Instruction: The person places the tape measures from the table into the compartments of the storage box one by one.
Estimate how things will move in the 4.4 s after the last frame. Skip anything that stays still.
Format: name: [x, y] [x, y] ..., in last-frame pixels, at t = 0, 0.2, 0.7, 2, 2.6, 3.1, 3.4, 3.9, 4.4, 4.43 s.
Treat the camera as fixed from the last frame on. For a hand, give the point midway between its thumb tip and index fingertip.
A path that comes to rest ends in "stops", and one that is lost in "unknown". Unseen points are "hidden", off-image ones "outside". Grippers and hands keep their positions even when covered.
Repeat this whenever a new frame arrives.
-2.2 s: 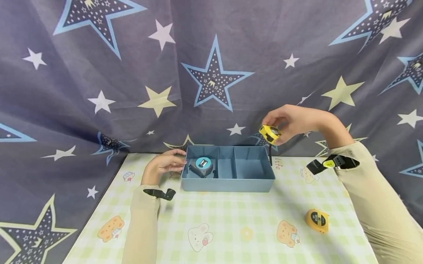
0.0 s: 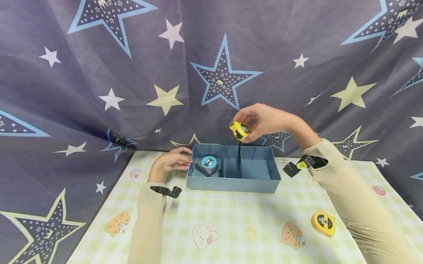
yellow and black tape measure: [241, 131] [240, 135] [236, 144] [232, 153] [232, 156] [232, 158] stops
right hand: [233, 133] [233, 136] [229, 146] [226, 155] [224, 157] stops

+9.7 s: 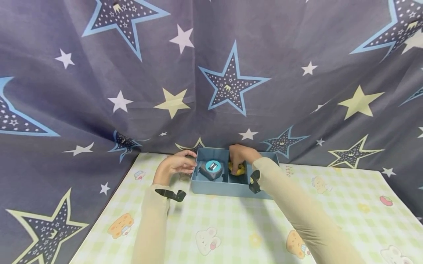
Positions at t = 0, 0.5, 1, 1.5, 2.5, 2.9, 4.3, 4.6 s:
right hand: [227, 168] [227, 168] [228, 169] [228, 170] [228, 169] [229, 165] [279, 170] [290, 185]

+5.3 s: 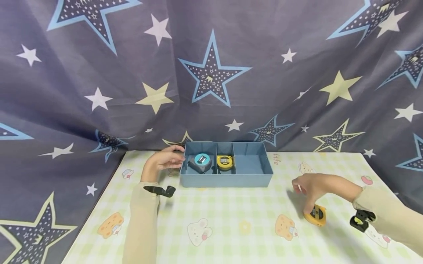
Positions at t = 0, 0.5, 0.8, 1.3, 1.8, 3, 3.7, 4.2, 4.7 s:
orange tape measure: [316, 215] [316, 216] [316, 216] [310, 208] [301, 201] [298, 195] [292, 172] [284, 157] [272, 148]
right hand: [295, 202] [302, 209] [303, 211] [297, 204] [292, 201] [291, 195] [284, 174] [277, 160] [264, 148]

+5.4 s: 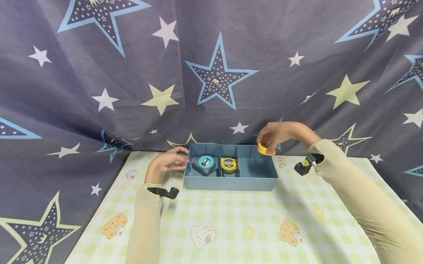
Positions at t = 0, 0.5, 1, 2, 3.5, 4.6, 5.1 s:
orange tape measure: [266, 149] [262, 154] [259, 155] [258, 158] [255, 162] stops
right hand: [256, 148] [252, 153] [250, 154] [250, 157] [248, 162] stops

